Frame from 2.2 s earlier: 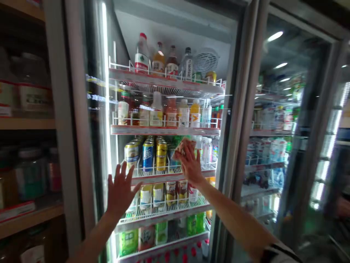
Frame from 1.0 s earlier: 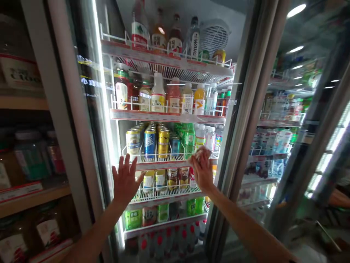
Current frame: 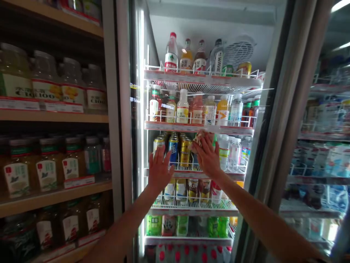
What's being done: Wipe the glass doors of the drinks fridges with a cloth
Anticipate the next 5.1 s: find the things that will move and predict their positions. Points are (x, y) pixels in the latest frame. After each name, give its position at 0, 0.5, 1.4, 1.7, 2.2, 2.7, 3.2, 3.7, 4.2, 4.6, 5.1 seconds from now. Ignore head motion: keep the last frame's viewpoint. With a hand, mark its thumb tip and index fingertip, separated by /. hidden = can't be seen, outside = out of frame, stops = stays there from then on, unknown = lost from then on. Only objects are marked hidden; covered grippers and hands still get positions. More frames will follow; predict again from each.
crumpled beige patterned cloth: (203, 141) (199, 159) (243, 140) (253, 137) (244, 129) (243, 127) (255, 123) (218, 131) (236, 119) (232, 118) (208, 130)
left hand: (172, 165)/(171, 152) (175, 153)/(175, 140) (175, 152)/(175, 140) (176, 153)/(175, 140) (177, 155)/(174, 141) (174, 154)/(175, 141) stops
right hand: (197, 160)/(191, 149) (201, 164)/(196, 152) (224, 149)/(226, 137) (232, 144)/(234, 133) (233, 141)/(236, 130) (231, 137)/(231, 126) (234, 134)/(236, 124) (224, 137)/(220, 127) (221, 134)/(220, 123) (216, 134)/(214, 123) (212, 137)/(208, 126)

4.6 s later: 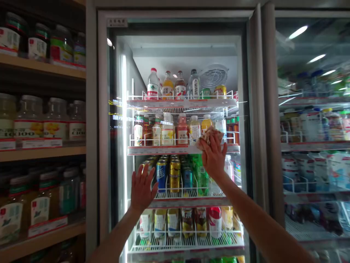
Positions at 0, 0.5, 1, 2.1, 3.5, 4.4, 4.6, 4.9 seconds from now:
crumpled beige patterned cloth: (211, 139) (189, 153) (190, 140) (178, 129) (164, 125) (178, 126) (174, 125) (167, 123)
left hand: (156, 181)/(154, 168) (156, 181)/(154, 168) (199, 155)/(195, 139) (184, 142)/(180, 129) (169, 132)/(171, 128) (169, 131)/(173, 121) unknown
right hand: (198, 156)/(194, 145) (195, 159)/(188, 149) (206, 147)/(205, 132) (218, 147)/(221, 136) stops

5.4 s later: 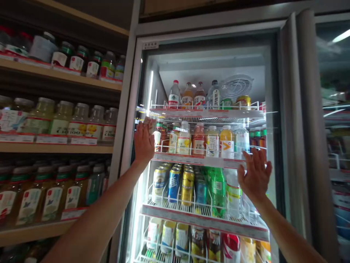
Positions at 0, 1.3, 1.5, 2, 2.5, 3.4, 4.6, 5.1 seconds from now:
crumpled beige patterned cloth: (148, 126) (170, 132) (156, 129) (164, 130) (187, 134) (148, 134) (181, 131) (204, 142)
left hand: (162, 139)/(158, 126) (170, 143)/(171, 130) (161, 139)/(159, 127) (170, 141)/(169, 127) (178, 142)/(183, 131) (161, 144)/(159, 132) (186, 144)/(188, 132) (194, 144)/(200, 135)

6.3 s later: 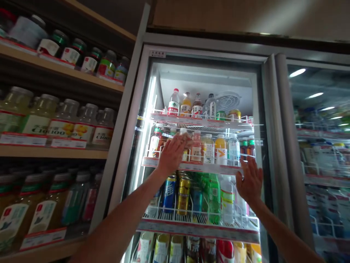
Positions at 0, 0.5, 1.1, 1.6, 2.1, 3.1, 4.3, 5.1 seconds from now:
crumpled beige patterned cloth: (183, 141) (186, 145) (259, 132) (254, 131) (240, 138) (236, 159) (230, 165) (242, 169)
left hand: (185, 155)/(191, 144) (179, 153)/(174, 135) (167, 152)/(165, 138) (168, 152)/(165, 138) (169, 153)/(165, 139) (179, 168)/(179, 154) (178, 170)/(178, 156) (178, 171)/(178, 157)
right hand: (239, 172)/(241, 159) (185, 158)/(180, 147) (248, 134)/(250, 125) (240, 136)/(244, 127) (232, 144)/(237, 135) (230, 170)/(230, 158) (220, 176)/(220, 163) (229, 180)/(229, 167)

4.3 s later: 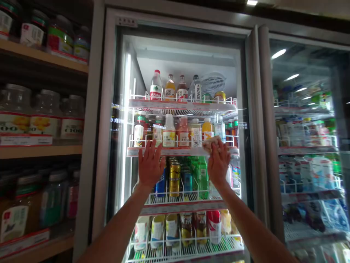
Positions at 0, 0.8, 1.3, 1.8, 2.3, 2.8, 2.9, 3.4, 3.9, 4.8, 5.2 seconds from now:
crumpled beige patterned cloth: (213, 145) (225, 148) (219, 155) (241, 153) (207, 150) (177, 171) (183, 151) (162, 142) (135, 179) (191, 167) (200, 161)
left hand: (163, 157)/(162, 142) (164, 157)/(162, 143) (163, 169)/(161, 154) (163, 168)/(161, 154) (163, 169)/(161, 155) (156, 174)/(155, 160) (149, 176)/(148, 162) (126, 196)/(127, 182) (113, 198)/(112, 183) (166, 180)/(167, 167) (168, 180)/(167, 166)
right hand: (205, 157)/(204, 144) (213, 160)/(213, 148) (216, 163)/(219, 150) (230, 161)/(235, 149) (208, 162)/(208, 150) (183, 174)/(173, 165) (183, 165)/(175, 154) (163, 164)/(154, 153) (140, 190)/(126, 189) (195, 179)/(187, 172) (202, 178)/(195, 167)

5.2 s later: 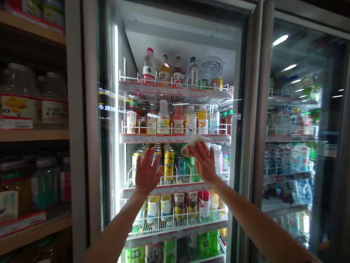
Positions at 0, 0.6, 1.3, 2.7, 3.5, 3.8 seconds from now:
crumpled beige patterned cloth: (194, 148) (218, 165) (229, 150) (196, 147) (180, 153) (181, 147)
right hand: (195, 163)/(189, 154) (219, 167)/(218, 156) (227, 163)/(228, 151) (194, 168)/(189, 156) (182, 168)/(174, 160) (181, 165)/(173, 157)

